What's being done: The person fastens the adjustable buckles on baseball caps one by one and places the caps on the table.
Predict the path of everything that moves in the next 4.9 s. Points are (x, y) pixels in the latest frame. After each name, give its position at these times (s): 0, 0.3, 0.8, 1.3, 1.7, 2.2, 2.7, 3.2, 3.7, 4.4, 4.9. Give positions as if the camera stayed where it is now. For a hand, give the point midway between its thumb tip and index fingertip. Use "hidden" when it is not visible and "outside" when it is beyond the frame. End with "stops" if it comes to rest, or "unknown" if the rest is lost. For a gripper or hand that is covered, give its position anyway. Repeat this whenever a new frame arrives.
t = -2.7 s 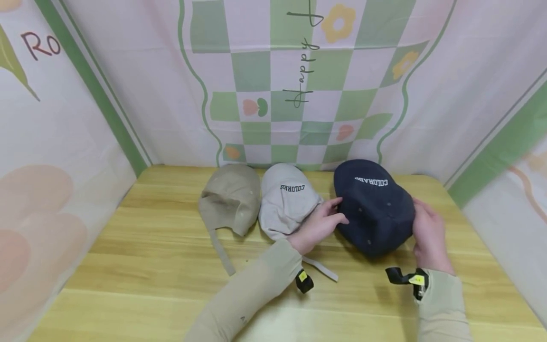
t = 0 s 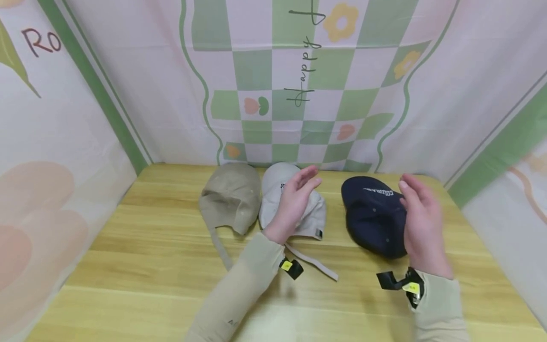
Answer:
light gray baseball cap: (291, 202) (291, 202) (291, 202) (291, 202) (291, 202) (293, 202) (295, 202) (299, 202) (304, 198) (308, 193) (310, 189)
left hand: (329, 172) (317, 169) (299, 163) (294, 169) (290, 176) (285, 182) (282, 182) (294, 187) (294, 196) (296, 194) (300, 190)
right hand: (414, 177) (401, 174) (377, 174) (360, 182) (354, 190) (348, 194) (338, 200) (337, 199) (345, 194) (347, 191) (350, 195)

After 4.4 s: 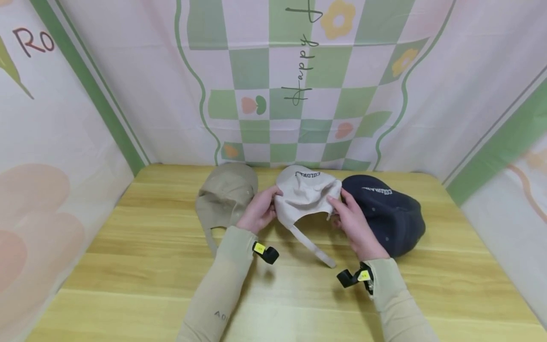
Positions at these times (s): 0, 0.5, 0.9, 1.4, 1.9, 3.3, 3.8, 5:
light gray baseball cap: (307, 192) (308, 189) (310, 186) (312, 182) (312, 180) (309, 185) (310, 184) (314, 176)
left hand: (295, 193) (299, 189) (298, 189) (300, 187) (305, 188) (310, 185) stops
right hand: (346, 190) (348, 194) (347, 195) (345, 193) (345, 194) (323, 219) (329, 214) (341, 198)

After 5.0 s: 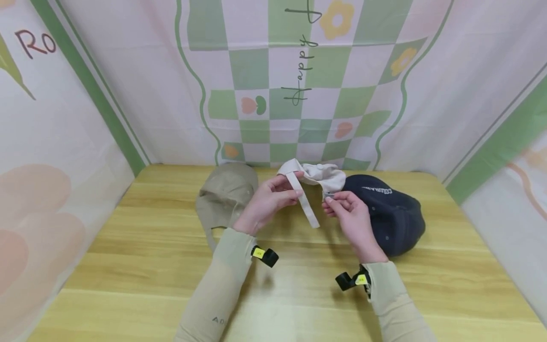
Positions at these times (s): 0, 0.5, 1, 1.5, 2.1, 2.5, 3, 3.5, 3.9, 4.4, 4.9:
light gray baseball cap: (314, 176) (312, 175) (308, 175) (305, 175) stops
left hand: (314, 184) (315, 185) (312, 187) (311, 182) (314, 193) (309, 194) (309, 189) (310, 190) (312, 189) (321, 189) (324, 191)
right hand: (340, 197) (338, 194) (341, 191) (339, 190) stops

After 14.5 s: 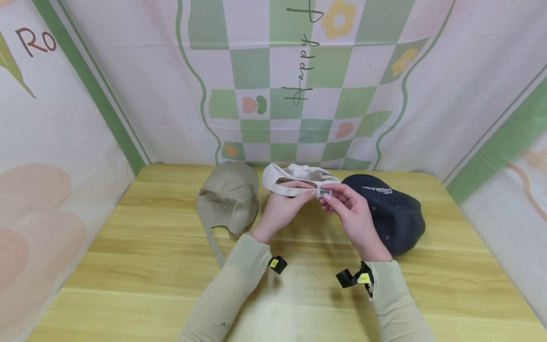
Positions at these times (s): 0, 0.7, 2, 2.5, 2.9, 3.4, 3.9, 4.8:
left hand: (328, 192) (327, 194) (326, 193) (323, 189) (303, 175) (291, 172) stops

